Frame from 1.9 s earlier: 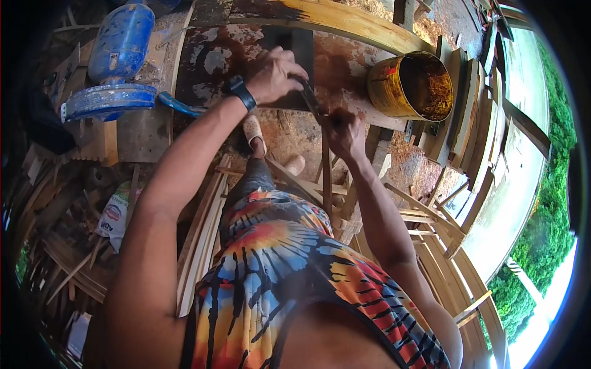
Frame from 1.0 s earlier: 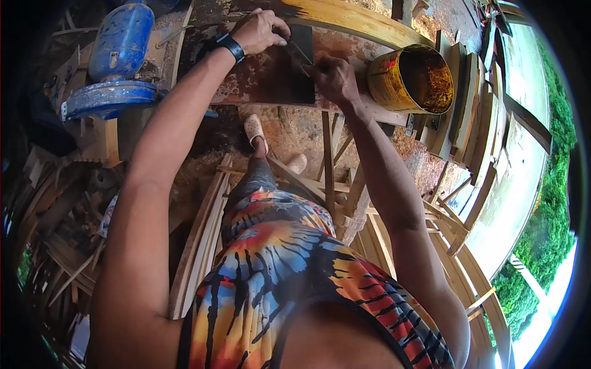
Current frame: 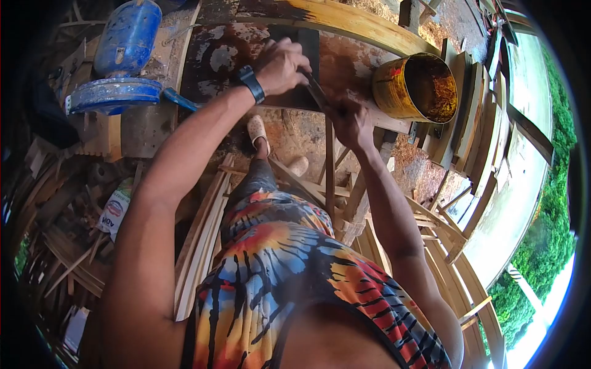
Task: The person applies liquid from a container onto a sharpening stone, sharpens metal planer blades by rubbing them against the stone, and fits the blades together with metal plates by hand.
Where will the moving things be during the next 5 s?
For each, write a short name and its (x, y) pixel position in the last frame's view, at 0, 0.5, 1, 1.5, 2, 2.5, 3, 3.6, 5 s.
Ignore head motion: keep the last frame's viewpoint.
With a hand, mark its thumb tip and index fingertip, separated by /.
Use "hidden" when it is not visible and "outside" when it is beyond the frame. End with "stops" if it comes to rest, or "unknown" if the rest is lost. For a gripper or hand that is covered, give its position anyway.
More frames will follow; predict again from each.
slotted metal planer blade: (316, 91) (319, 104) (313, 76) (310, 59) (318, 103) (308, 71) (310, 72) (315, 79) (399, 238)
left hand: (305, 81)/(306, 71) (308, 91)/(307, 81) (299, 60)/(298, 52) (294, 43)/(294, 34) (305, 91)/(308, 81) (293, 57)/(295, 48) (295, 56)/(296, 49) (300, 62)/(301, 53) (401, 247)/(406, 228)
right hand: (326, 106)/(330, 108) (326, 119)/(333, 119) (323, 88)/(327, 93) (319, 67)/(324, 72) (331, 119)/(337, 122) (317, 84)/(323, 87) (316, 86)/(322, 85) (323, 91)/(329, 93) (400, 253)/(387, 258)

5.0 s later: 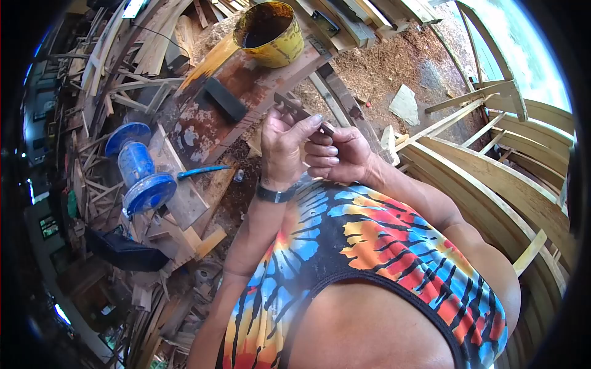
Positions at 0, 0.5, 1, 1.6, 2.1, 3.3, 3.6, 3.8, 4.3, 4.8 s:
slotted metal planer blade: (304, 115) (309, 126) (297, 103) (294, 117) (291, 124) (293, 108) (293, 108) (293, 108) (292, 108) (288, 121)
left hand: (314, 118)/(300, 103) (276, 100)/(291, 111) (298, 118)/(301, 117) (280, 114)/(286, 117) (275, 120)/(287, 103) (302, 129)/(292, 93) (303, 131)/(292, 91) (304, 132)/(293, 90) (297, 128)/(292, 93) (283, 120)/(281, 99)
right hand: (332, 124)/(334, 140) (329, 130)/(335, 150) (305, 130)/(313, 142) (303, 142)/(316, 150) (313, 136)/(309, 143) (316, 127)/(312, 138) (318, 128)/(313, 138) (318, 128)/(314, 138) (316, 125)/(316, 141) (310, 134)/(314, 149)

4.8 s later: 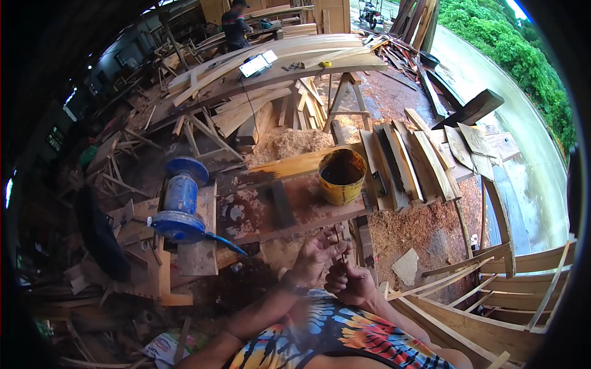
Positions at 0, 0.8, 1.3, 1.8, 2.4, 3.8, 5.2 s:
left hand: (340, 245)/(342, 231) (336, 244)/(339, 229) (330, 239)/(337, 228) (330, 239)/(337, 228) (329, 242)/(336, 228) (334, 248)/(332, 250) (334, 249)/(331, 251)
right hand: (350, 261)/(347, 271) (350, 262)/(347, 272) (349, 264)/(347, 273) (351, 263)/(347, 273) (352, 264)/(347, 276) (347, 253)/(348, 242) (342, 258)/(345, 247)

